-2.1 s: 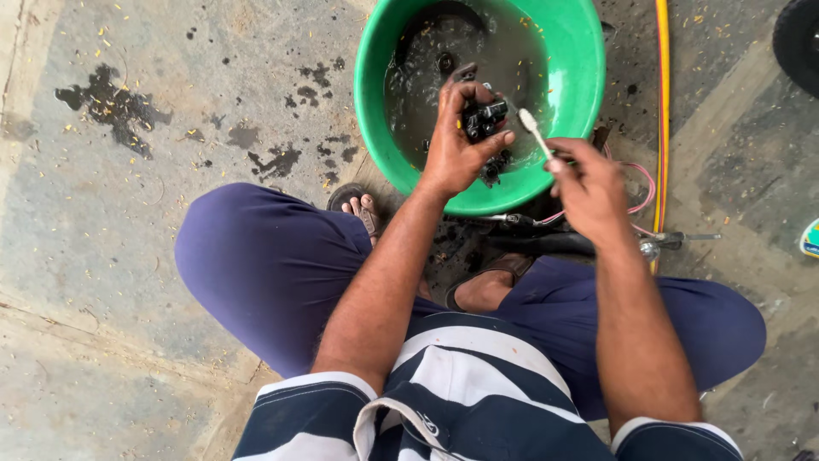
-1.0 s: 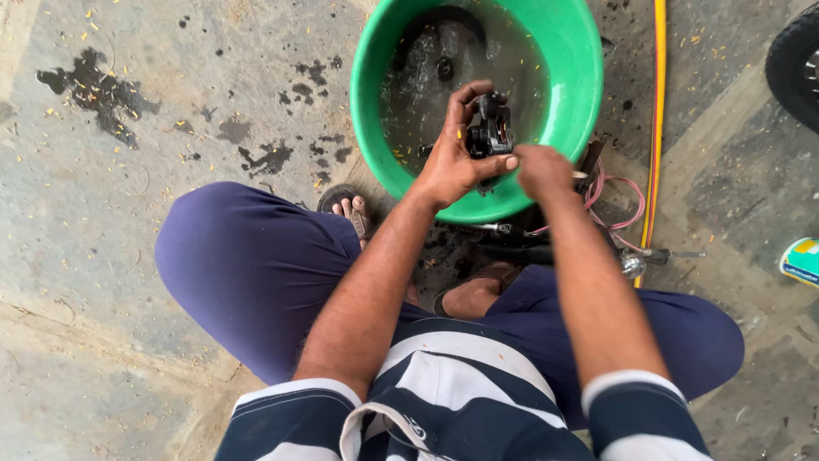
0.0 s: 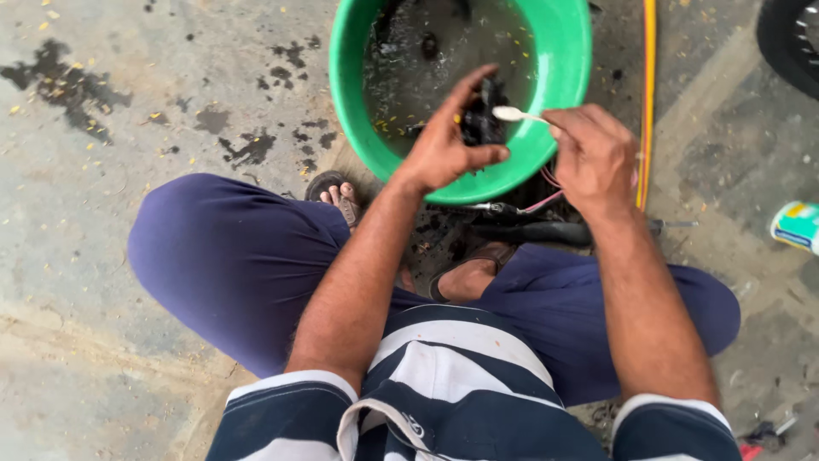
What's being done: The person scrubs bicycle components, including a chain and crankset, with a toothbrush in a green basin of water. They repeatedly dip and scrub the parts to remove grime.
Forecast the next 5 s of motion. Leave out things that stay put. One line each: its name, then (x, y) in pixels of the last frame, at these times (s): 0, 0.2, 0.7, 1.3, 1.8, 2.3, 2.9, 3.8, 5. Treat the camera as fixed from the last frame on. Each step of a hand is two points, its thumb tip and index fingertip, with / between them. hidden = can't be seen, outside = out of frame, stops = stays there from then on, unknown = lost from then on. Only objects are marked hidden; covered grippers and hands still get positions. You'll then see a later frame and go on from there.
white and orange toothbrush: (548, 122) (531, 141) (537, 74) (519, 133) (476, 133) (523, 132) (528, 122) (529, 110) (597, 104)
black bicycle derailleur part: (482, 115) (473, 111) (452, 96) (449, 110) (459, 115) (451, 99) (485, 89) (493, 86) (516, 110)
left hand: (500, 159)/(485, 65) (497, 156)/(481, 65) (482, 133)/(451, 59) (397, 80)/(459, 74) (403, 83)/(470, 78) (440, 84)/(436, 68) (510, 116)/(477, 72) (511, 115)/(495, 60) (527, 145)/(512, 64)
right hand: (557, 130)/(543, 126) (536, 138)/(526, 128) (541, 87)/(538, 72) (530, 125)/(519, 117) (493, 139)/(484, 127) (527, 140)/(521, 128) (539, 131)/(536, 115) (539, 120)/(530, 111) (570, 104)/(563, 89)

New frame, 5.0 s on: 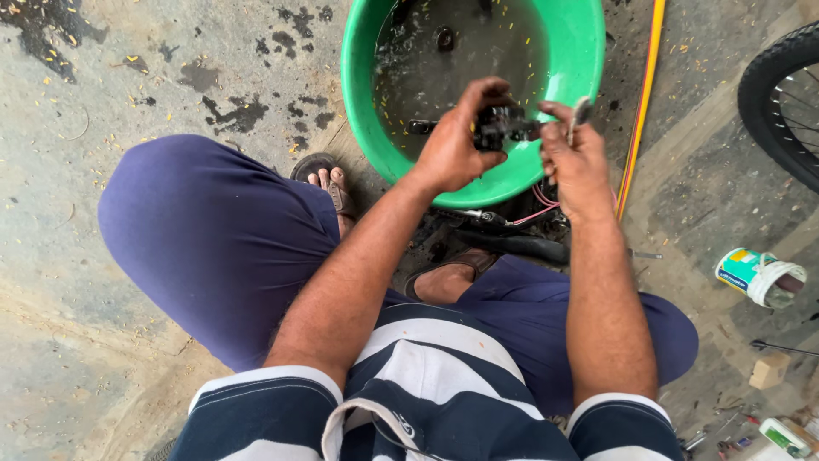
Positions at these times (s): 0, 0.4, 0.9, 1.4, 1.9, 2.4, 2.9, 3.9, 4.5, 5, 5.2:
white and orange toothbrush: (571, 134) (560, 130) (514, 124) (489, 179) (457, 155) (453, 147) (492, 135) (456, 167) (460, 173) (502, 125) (543, 104)
black bicycle derailleur part: (499, 128) (492, 103) (453, 113) (446, 113) (447, 116) (448, 122) (445, 115) (445, 108) (442, 114) (462, 115) (461, 118)
left hand: (505, 162)/(503, 85) (500, 129)/(476, 57) (400, 64)/(457, 71) (388, 68)/(455, 73) (389, 69)/(453, 86) (388, 74)/(447, 92) (384, 69)/(450, 77) (411, 77)/(437, 78) (417, 76)/(441, 88) (418, 72)/(458, 79) (421, 72)/(463, 84)
right hand: (548, 131)/(543, 115) (519, 127)/(527, 110) (516, 143)/(517, 124) (495, 189)/(497, 161) (473, 190)/(470, 161) (465, 186)/(460, 158) (496, 137)/(489, 121) (453, 164)/(452, 152) (463, 176)/(460, 166) (505, 121)/(499, 107) (542, 109)/(537, 97)

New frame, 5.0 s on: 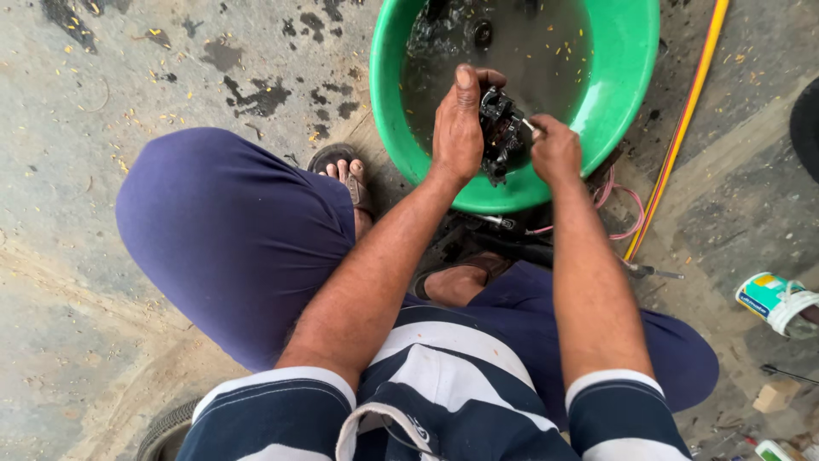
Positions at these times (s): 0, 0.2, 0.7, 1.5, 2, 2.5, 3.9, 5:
white and orange toothbrush: (534, 128) (584, 115) (601, 122) (553, 148) (542, 150) (516, 184) (523, 105) (463, 138)
black bicycle derailleur part: (499, 122) (498, 125) (503, 136) (500, 128) (500, 142) (486, 125) (491, 117) (514, 119)
dark scrubbing rag: hidden hidden hidden hidden hidden hidden (558, 111) (579, 167)
left hand: (459, 74)/(497, 80) (462, 74)/(503, 86) (481, 86)/(511, 98) (452, 72)/(502, 94) (461, 83)/(521, 99) (443, 77)/(508, 91) (452, 62)/(490, 77) (489, 77)/(505, 66)
right hand: (538, 124)/(532, 108) (583, 119)/(579, 106) (569, 134)/(560, 137) (550, 141)/(545, 134) (547, 160)/(542, 145) (529, 183)/(525, 171) (558, 119)/(574, 108) (608, 182)/(602, 165)

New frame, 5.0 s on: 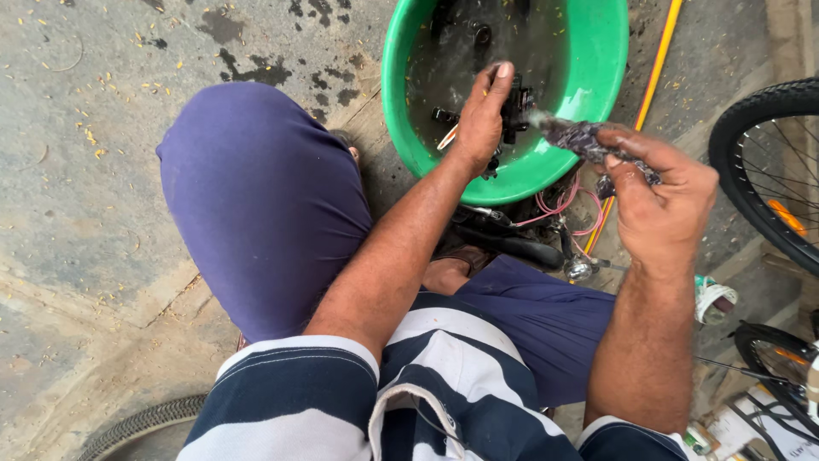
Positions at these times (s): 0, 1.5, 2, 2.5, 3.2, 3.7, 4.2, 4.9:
white and orange toothbrush: (454, 131) hidden hidden (451, 137) (451, 137) (453, 135) (474, 114) (513, 105)
black bicycle derailleur part: (514, 110) (511, 113) (512, 115) (519, 113) (521, 120) (529, 120) (535, 141) (540, 157)
dark scrubbing rag: (591, 143) (554, 134) (550, 96) (617, 146) (559, 143) (552, 156) (571, 170) (578, 179)
left hand: (501, 68)/(505, 63) (488, 68)/(519, 88) (505, 81)/(514, 86) (512, 78)/(516, 71) (512, 78)/(530, 83) (529, 78)/(541, 82) (533, 84)/(554, 110) (525, 115)/(537, 131)
right hand: (615, 157)/(611, 141) (542, 128)/(546, 112) (543, 80)/(543, 79) (588, 135)/(585, 120) (542, 124)/(541, 123) (537, 129)/(538, 129) (541, 156)/(562, 144) (549, 171)/(571, 149)

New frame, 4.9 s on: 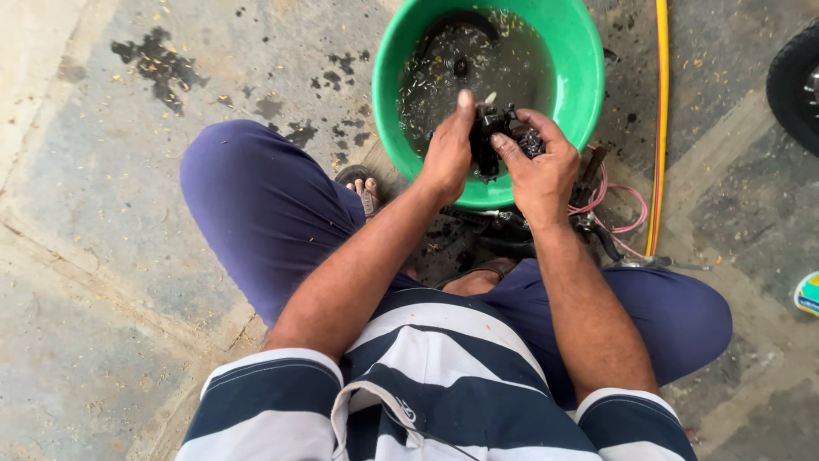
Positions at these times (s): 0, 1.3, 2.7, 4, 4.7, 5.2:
white and orange toothbrush: (486, 105) (466, 134) (473, 104) (475, 93) hidden hidden
black bicycle derailleur part: (493, 132) (484, 158) (464, 129) (466, 119) (480, 118) (486, 116)
dark scrubbing rag: (530, 142) (543, 171) (512, 141) (528, 118) (520, 131) (505, 129)
left hand: (464, 97)/(495, 114) (454, 110)/(515, 134) (414, 91)/(473, 91) (415, 83)/(477, 86) (465, 95)/(473, 84) (468, 91)/(473, 92)
right hand: (498, 140)/(516, 117) (513, 157)/(518, 149) (503, 134)/(499, 117) (506, 146)/(510, 128) (503, 138)/(501, 124) (513, 117)/(512, 106)

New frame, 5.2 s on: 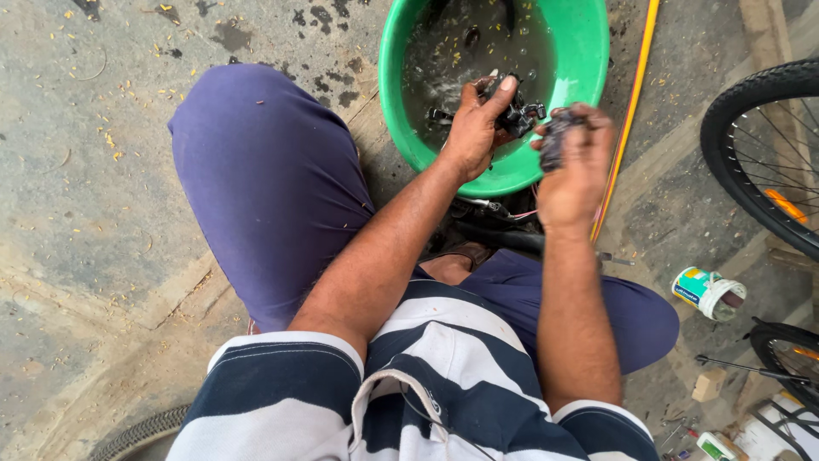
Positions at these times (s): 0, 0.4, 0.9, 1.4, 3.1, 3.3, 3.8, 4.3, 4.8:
white and orange toothbrush: hidden (490, 83) (472, 103) (465, 111) stops
black bicycle derailleur part: (514, 111) (521, 111) (567, 105) (568, 99) (569, 310) (557, 338) hidden hidden hidden
dark scrubbing rag: (558, 140) (553, 147) (602, 136) (585, 133) hidden hidden hidden (581, 176) (558, 169)
left hand: (507, 82)/(499, 80) (514, 91)/(500, 84) (493, 103)/(472, 93) (432, 94)/(421, 87) (421, 113)/(411, 108) (421, 113)/(411, 107) (435, 97)/(431, 86) (457, 40)/(447, 9) (469, 52)/(444, 15)
right hand: (572, 129)/(571, 117) (532, 130)/(543, 137) (587, 123)/(586, 129) (573, 124)/(572, 131) (574, 302)/(579, 304) (555, 330)/(562, 341) unknown

